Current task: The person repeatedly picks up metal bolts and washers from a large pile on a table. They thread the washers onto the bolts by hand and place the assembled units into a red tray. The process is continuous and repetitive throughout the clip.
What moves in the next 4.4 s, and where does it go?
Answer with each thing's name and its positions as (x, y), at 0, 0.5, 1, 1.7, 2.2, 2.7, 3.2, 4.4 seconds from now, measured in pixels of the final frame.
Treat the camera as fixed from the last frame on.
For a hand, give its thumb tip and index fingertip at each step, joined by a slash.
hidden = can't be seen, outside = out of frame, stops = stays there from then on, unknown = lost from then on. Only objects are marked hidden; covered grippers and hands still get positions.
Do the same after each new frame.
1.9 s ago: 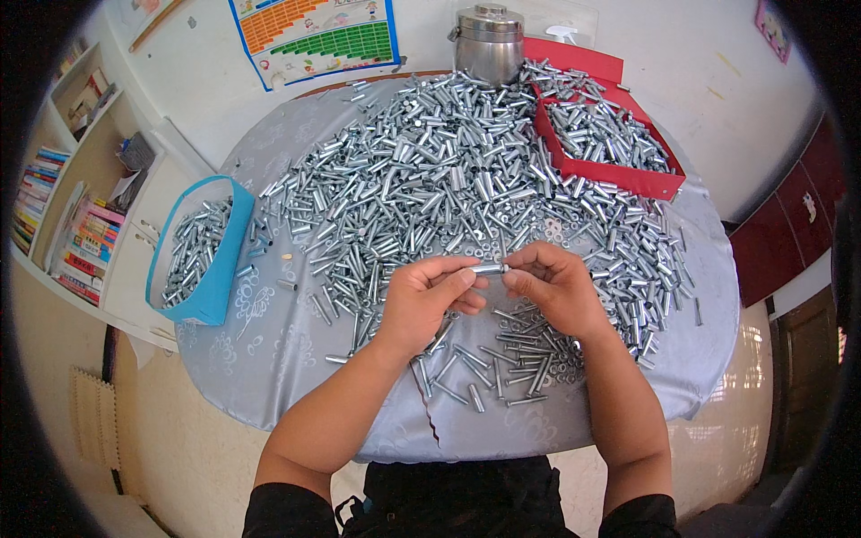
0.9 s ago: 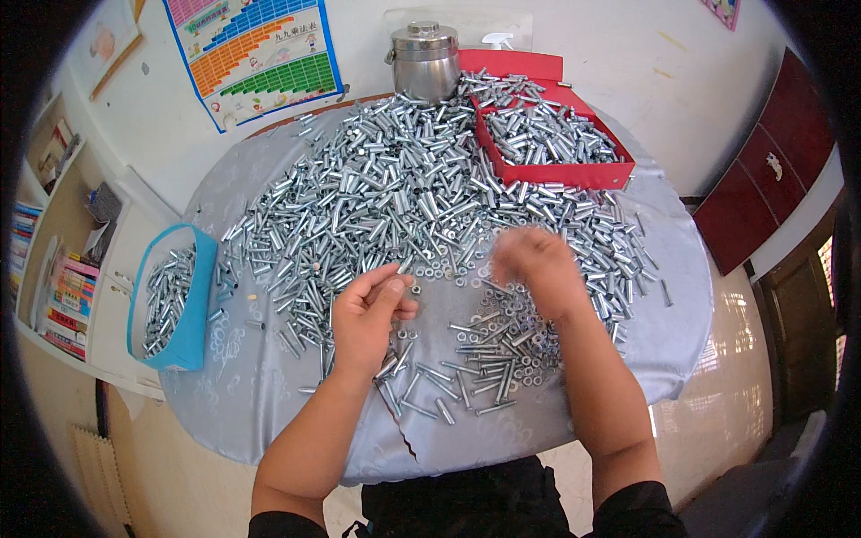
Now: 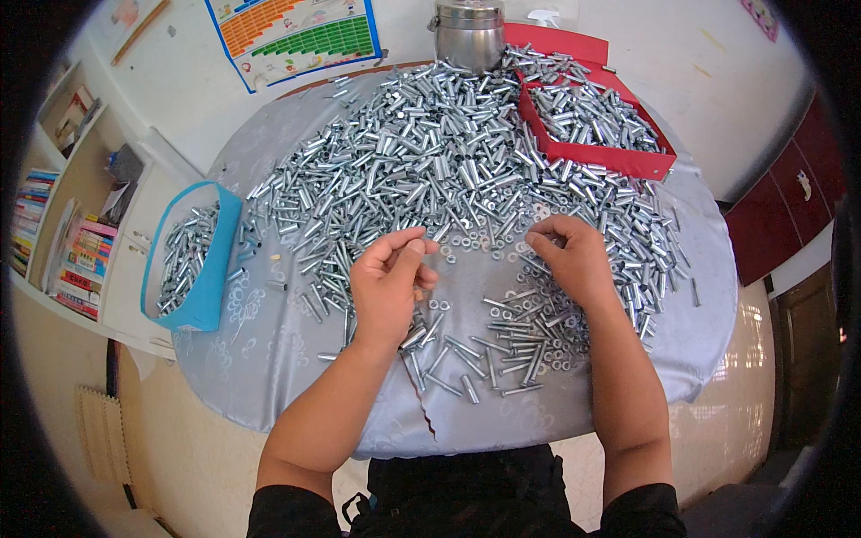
silver metal sleeve: hidden hidden hidden hidden hidden hidden (501, 260) (482, 256)
left hand: (416, 244)/(423, 235) (421, 247)/(428, 237) (420, 246)/(427, 238) (446, 259)/(452, 246) (439, 258)/(445, 251) (439, 255)/(445, 248) (444, 260)/(449, 250) (451, 264)/(458, 254)
right hand: (534, 243)/(536, 234) (519, 264)/(526, 255) (523, 251)/(524, 245) (503, 245)/(498, 247) (578, 237)/(573, 226) (548, 249)/(545, 235) (504, 270)/(501, 253) (503, 267)/(501, 250)

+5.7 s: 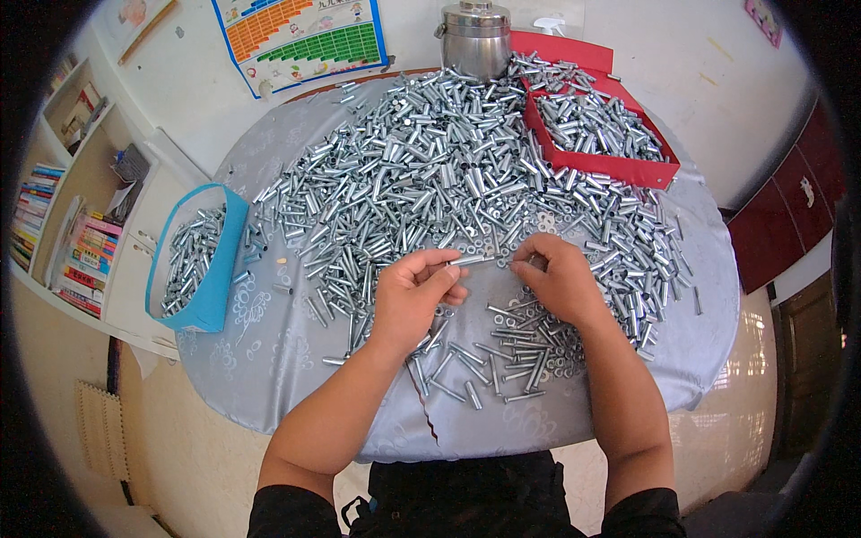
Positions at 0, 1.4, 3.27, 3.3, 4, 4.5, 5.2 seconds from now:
right hand: (520, 270)/(521, 261) (531, 297)/(525, 293) (530, 298)/(533, 284) (530, 298)/(533, 284) (509, 270)/(509, 257) (506, 273)/(502, 263) (503, 268)/(504, 266)

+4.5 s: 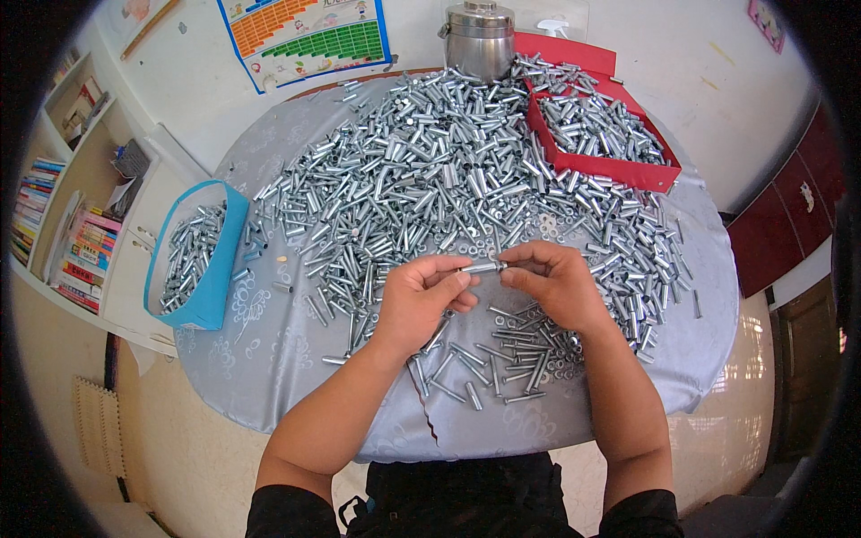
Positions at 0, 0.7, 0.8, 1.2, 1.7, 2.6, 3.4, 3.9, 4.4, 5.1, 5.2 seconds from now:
silver metal bolt: (482, 268) (480, 269) (480, 270) (480, 272) (479, 272) (481, 274) (481, 273) (482, 273) (479, 273) (483, 293) (489, 309)
silver metal sleeve: (482, 268) (480, 269) (480, 270) (481, 272) (481, 273) (481, 274) (481, 273) (482, 273) (479, 273) (483, 293) (489, 309)
right hand: (508, 274)/(504, 264) (505, 269)/(505, 267) (505, 278)/(507, 274) (504, 276)/(507, 275) (499, 281)/(505, 276) (504, 277)/(506, 276) (504, 280)/(504, 279) (504, 272)/(507, 276) (500, 280)/(500, 283) (504, 285)/(502, 289) (513, 282)/(507, 282)

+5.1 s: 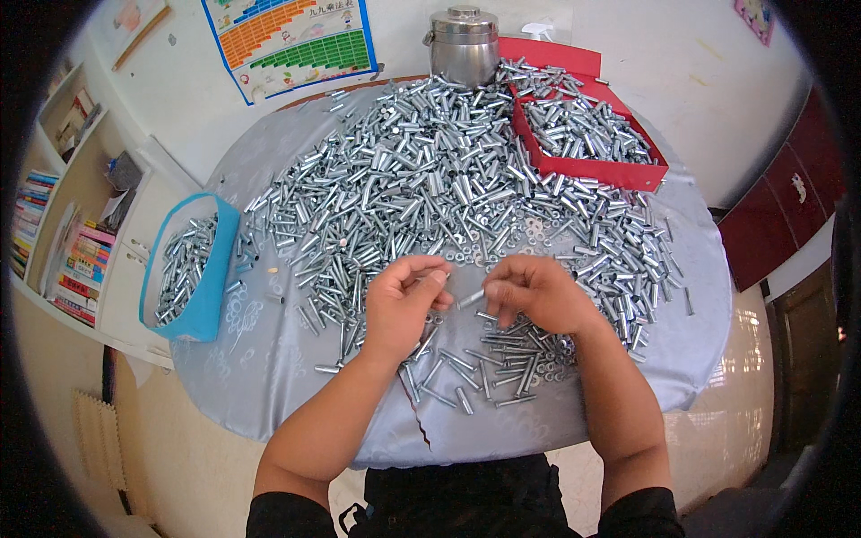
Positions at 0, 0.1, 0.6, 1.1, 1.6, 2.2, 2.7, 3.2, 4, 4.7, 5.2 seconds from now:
silver metal bolt: (471, 299) (477, 315) hidden hidden hidden hidden hidden hidden hidden hidden hidden
silver metal sleeve: (471, 299) (477, 315) hidden hidden hidden hidden hidden hidden hidden hidden hidden
right hand: (491, 290)/(489, 294) (499, 287)/(494, 288) (541, 225)/(522, 223) (535, 235)/(532, 231) (492, 281)/(492, 260) (507, 281)/(489, 264) (483, 283)/(489, 272) (483, 290)/(479, 275) (587, 250)/(577, 242) (510, 268)/(504, 253) (508, 257)/(502, 247)

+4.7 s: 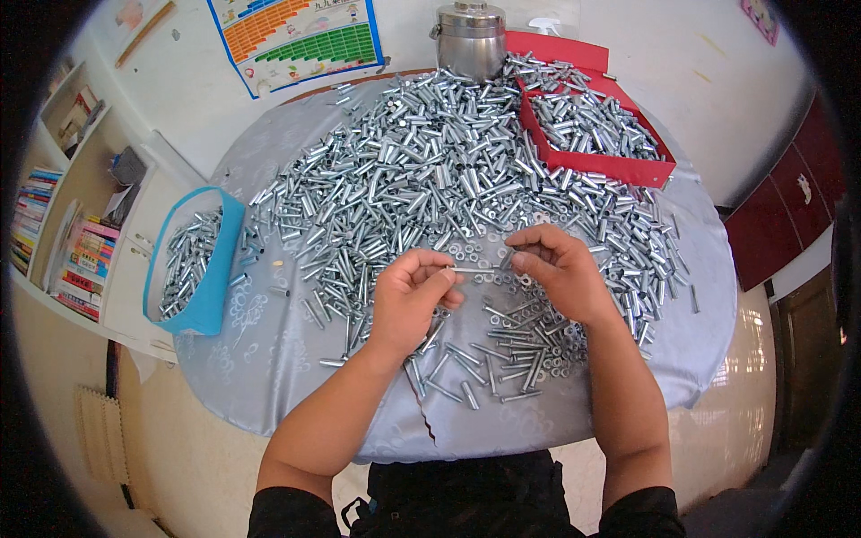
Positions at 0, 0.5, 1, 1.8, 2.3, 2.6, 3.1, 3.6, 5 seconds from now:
silver metal sleeve: (507, 258) (502, 253) (483, 266) (466, 266) (465, 268) (467, 265) (470, 268) (475, 271) hidden
right hand: (517, 262)/(512, 247) (516, 251)/(510, 240) (505, 270)/(498, 258) (527, 267)/(526, 259) (528, 278)/(528, 272) (522, 261)/(522, 257) (503, 275)/(504, 268) (501, 276)/(500, 262) (502, 274)/(501, 269)

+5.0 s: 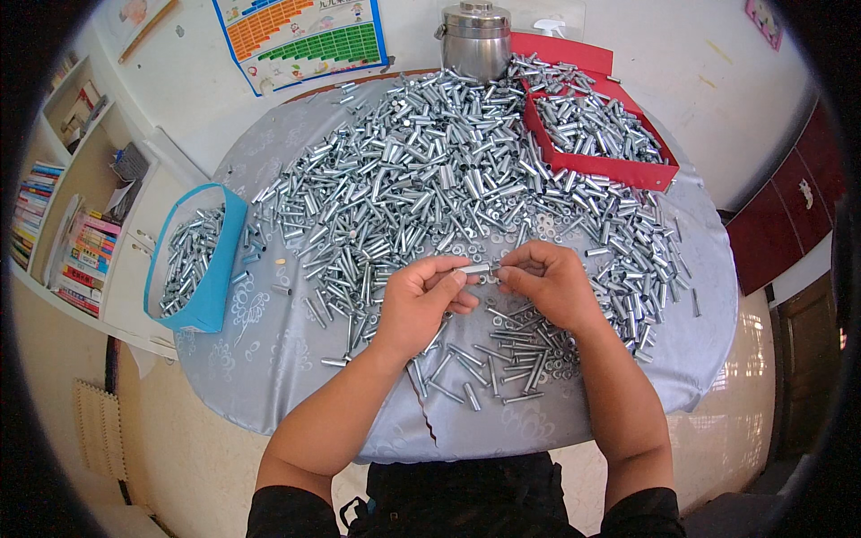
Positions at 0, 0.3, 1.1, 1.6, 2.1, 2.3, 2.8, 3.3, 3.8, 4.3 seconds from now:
right hand: (505, 275)/(504, 270) (504, 276)/(506, 272) (507, 268)/(503, 261) (507, 263)/(498, 260) (506, 265)/(503, 264) (504, 270)/(499, 266) (508, 281)/(506, 267) (521, 297)/(524, 283) (517, 292)/(516, 276) (505, 275)/(499, 260)

